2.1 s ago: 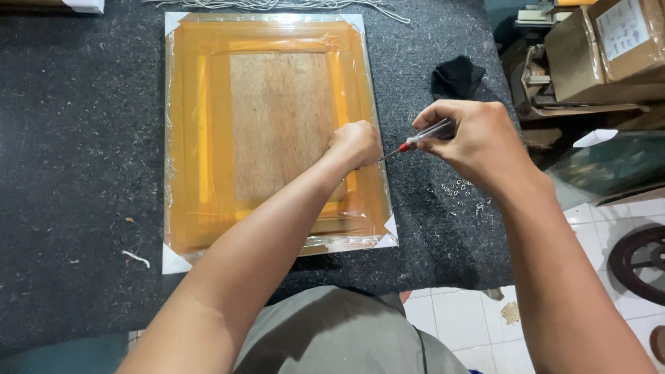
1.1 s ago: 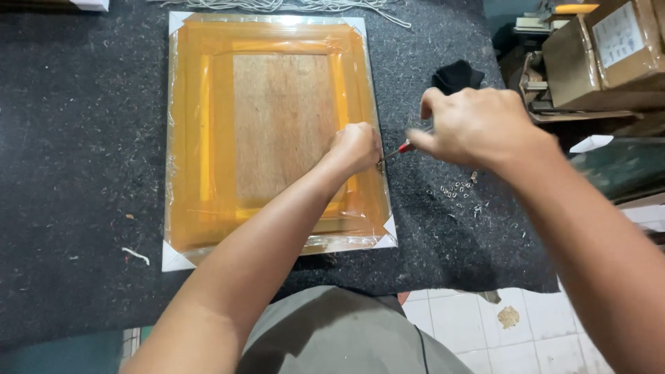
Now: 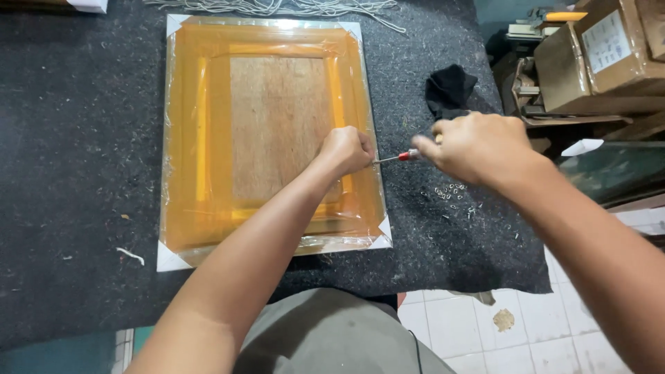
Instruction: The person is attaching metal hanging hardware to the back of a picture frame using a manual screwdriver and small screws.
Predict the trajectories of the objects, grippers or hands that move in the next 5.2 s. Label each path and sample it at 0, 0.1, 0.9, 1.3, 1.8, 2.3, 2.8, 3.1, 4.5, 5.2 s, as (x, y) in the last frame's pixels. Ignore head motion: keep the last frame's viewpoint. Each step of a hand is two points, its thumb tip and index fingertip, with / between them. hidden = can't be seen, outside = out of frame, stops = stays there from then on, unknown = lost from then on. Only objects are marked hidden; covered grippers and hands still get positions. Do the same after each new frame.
screwdriver with clear handle and red collar: (412, 155) (414, 154) (406, 151) (408, 151) (411, 148) (401, 149) (411, 164) (404, 165) (398, 168) (397, 157)
left hand: (365, 158)/(373, 159) (366, 158)/(374, 159) (364, 159)/(373, 159) (368, 160)/(372, 159) (367, 164)/(371, 160) (360, 166)/(365, 164) (362, 163)/(364, 164) (365, 166)/(363, 162) (365, 163)/(366, 158) (369, 172)/(365, 157)
right hand: (416, 140)/(437, 139) (451, 171)/(423, 134) (425, 155)/(410, 147) (442, 166)/(410, 135) (425, 132)/(429, 136) (407, 146)/(401, 142) (446, 175)/(414, 167) (423, 178)/(402, 173) (399, 189)/(417, 166) (397, 158)/(410, 149)

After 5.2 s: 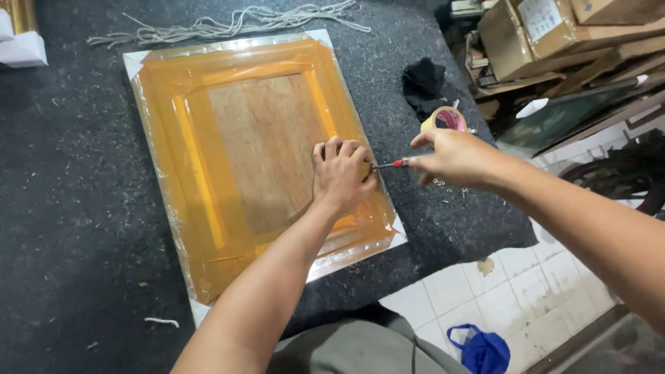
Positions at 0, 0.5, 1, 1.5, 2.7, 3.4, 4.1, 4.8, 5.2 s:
screwdriver with clear handle and red collar: (405, 162) (404, 163) (427, 178) (402, 154) (434, 160) (440, 163) (404, 155) (410, 163) (399, 163)
left hand: (373, 176)/(367, 163) (375, 180)/(369, 166) (371, 169)/(367, 167) (358, 166)/(359, 165) (364, 169)/(365, 158) (364, 169)/(371, 164) (364, 170)/(367, 165) (359, 168)/(358, 164) (354, 169)/(353, 164)
right hand: (409, 164)/(414, 151) (407, 161)/(404, 149) (434, 189)/(423, 197) (399, 169)/(404, 166) (440, 167)/(432, 153) (445, 167)/(435, 155) (396, 155)/(396, 149) (403, 163)/(400, 155) (401, 143)/(406, 148)

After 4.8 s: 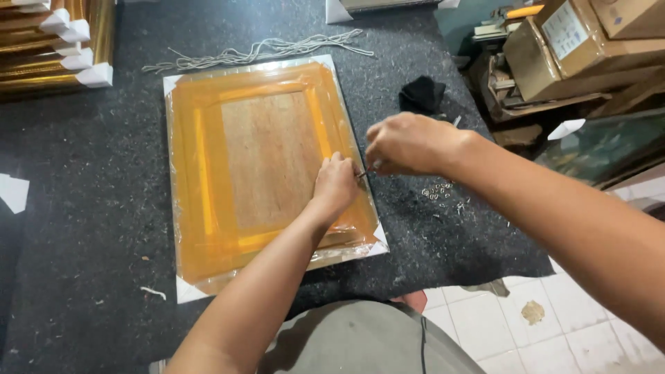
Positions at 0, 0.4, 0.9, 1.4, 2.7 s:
screwdriver with clear handle and red collar: (371, 168) (368, 170) (368, 173) (396, 178) (387, 212)
left hand: (354, 181)/(354, 177) (352, 182)/(351, 177) (355, 182)/(351, 176) (354, 178)/(353, 175) (376, 171)/(376, 170)
right hand: (373, 171)/(372, 164) (378, 154)/(384, 159) (362, 181)/(351, 115) (406, 183)/(406, 176) (382, 168)/(391, 160)

